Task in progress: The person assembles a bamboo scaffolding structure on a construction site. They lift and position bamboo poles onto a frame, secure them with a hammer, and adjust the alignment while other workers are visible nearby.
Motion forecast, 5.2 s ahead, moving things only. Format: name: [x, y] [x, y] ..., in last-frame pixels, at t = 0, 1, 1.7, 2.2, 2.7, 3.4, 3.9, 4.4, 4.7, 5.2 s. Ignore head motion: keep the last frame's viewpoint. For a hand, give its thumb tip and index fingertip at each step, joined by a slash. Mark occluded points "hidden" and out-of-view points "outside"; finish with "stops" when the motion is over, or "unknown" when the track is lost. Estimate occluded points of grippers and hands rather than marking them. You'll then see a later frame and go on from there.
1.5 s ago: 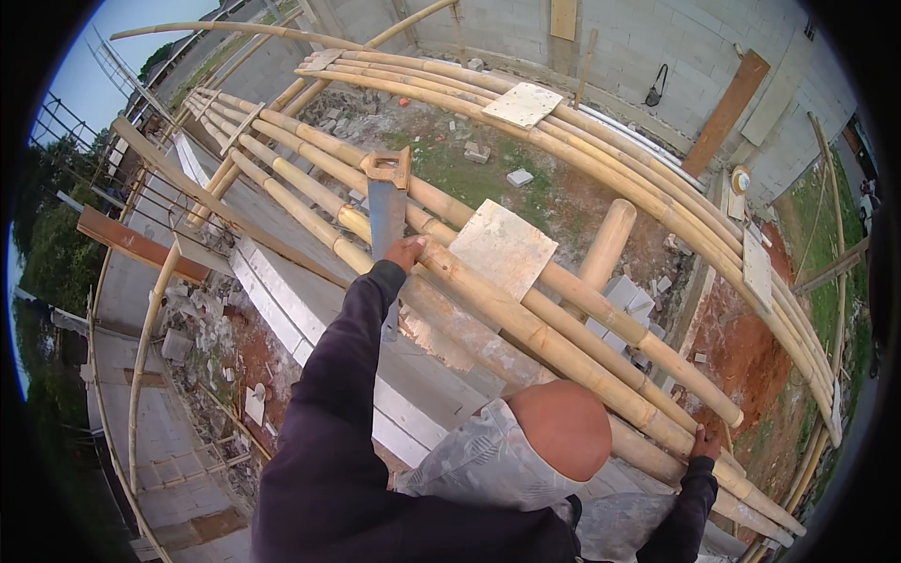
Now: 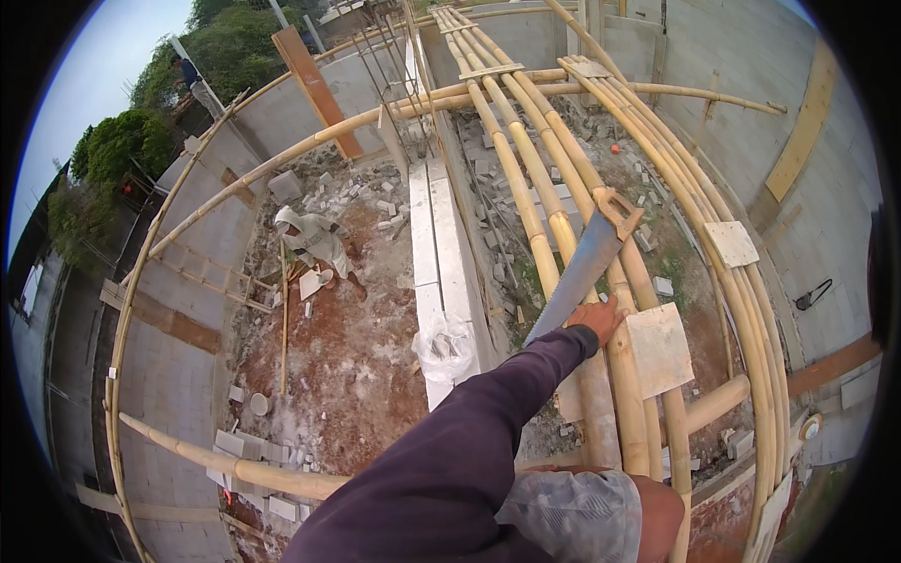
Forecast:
left hand: [623, 312]/[608, 308] [621, 312]/[606, 307] [620, 310]/[602, 310] [619, 310]/[603, 305] [696, 292]/[707, 266] [750, 344]/[748, 339] [760, 356]/[757, 356] [753, 395]/[764, 384] [746, 403]/[749, 396] [747, 416]/[748, 407]

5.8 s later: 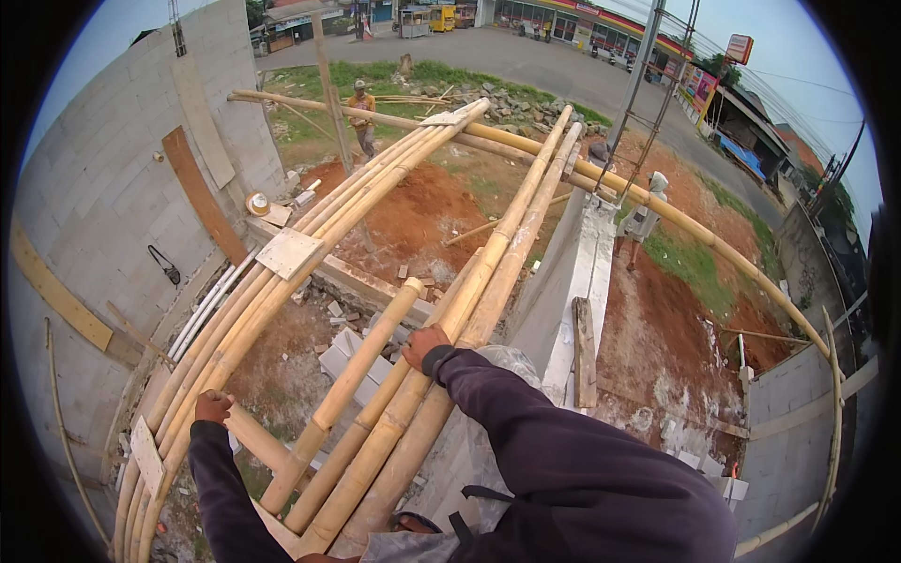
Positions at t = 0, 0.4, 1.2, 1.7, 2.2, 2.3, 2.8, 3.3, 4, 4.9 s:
pale bamboo pole: hidden hidden hidden hidden hidden hidden [273, 166] [273, 166] [364, 234] [300, 314]
left hand: [231, 397]/[225, 402] [229, 399]/[225, 403] [231, 405]/[226, 410] [233, 404]/[228, 405] [231, 402]/[227, 407] [231, 402]/[226, 407] [226, 405]/[222, 410] [224, 407]/[219, 411] [223, 411]/[218, 416] [343, 523]/[311, 496]
right hand: [403, 350]/[415, 350] [404, 350]/[415, 349] [411, 342]/[422, 343] [410, 344]/[422, 344] [408, 346]/[419, 346] [408, 347]/[418, 346] [407, 347]/[417, 345] [409, 324]/[417, 323] [431, 226]/[417, 249] [294, 429]/[300, 430]

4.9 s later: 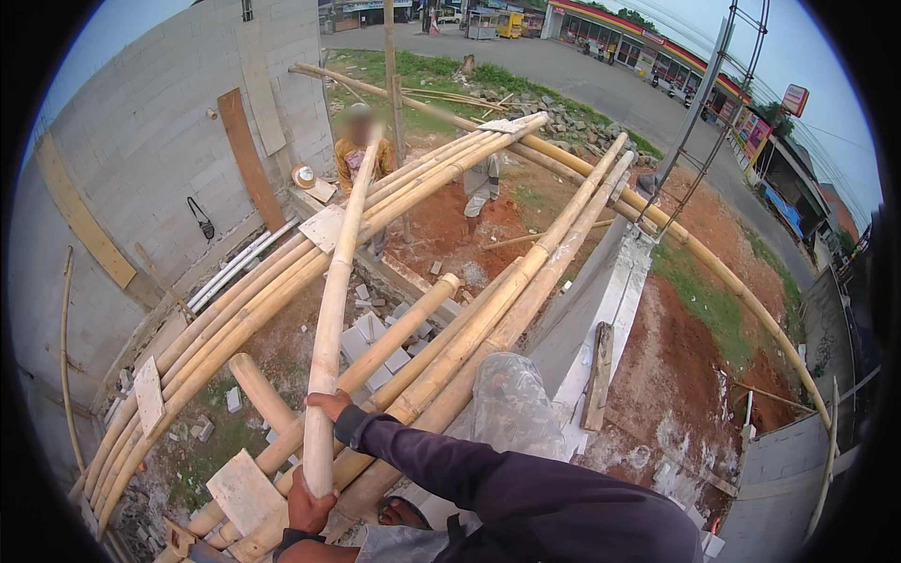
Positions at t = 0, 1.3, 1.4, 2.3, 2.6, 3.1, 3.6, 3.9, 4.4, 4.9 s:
pale bamboo pole: [335, 289] [463, 301] [463, 304] [457, 304] [456, 302] [464, 309] [408, 350] [402, 361] [404, 358] [412, 350]
left hand: [336, 494]/[311, 463] [308, 451]/[302, 435] [306, 448]/[301, 435] [277, 488]/[270, 485] [280, 491]/[270, 485] [332, 474]/[308, 438] [333, 454]/[308, 432] [335, 451]/[303, 432] [302, 458]/[291, 454] [320, 424]/[313, 425]
right hand: [308, 396]/[313, 399] [377, 376]/[379, 360] [378, 376]/[380, 359] [394, 387]/[380, 359] [394, 387]/[375, 360] [412, 388]/[389, 359] [409, 371]/[392, 342] [411, 364]/[398, 341] stops

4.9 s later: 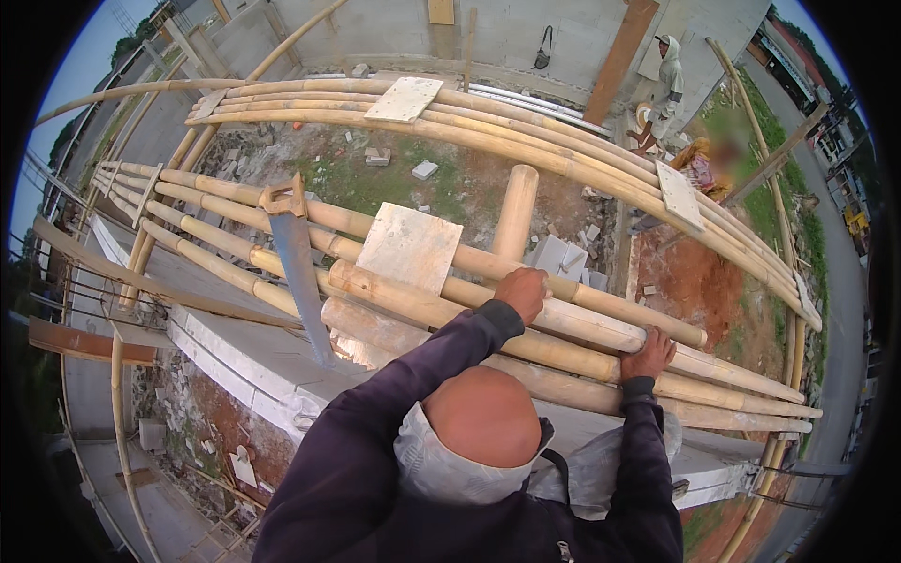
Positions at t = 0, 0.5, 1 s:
pale bamboo pole: [645, 342] [653, 348] [667, 354]
left hand: [547, 296]/[540, 289] [527, 272]/[517, 271] [529, 329]/[537, 292]
right hand: [626, 347]/[647, 328] [631, 350]/[648, 331] [562, 319]/[573, 304]

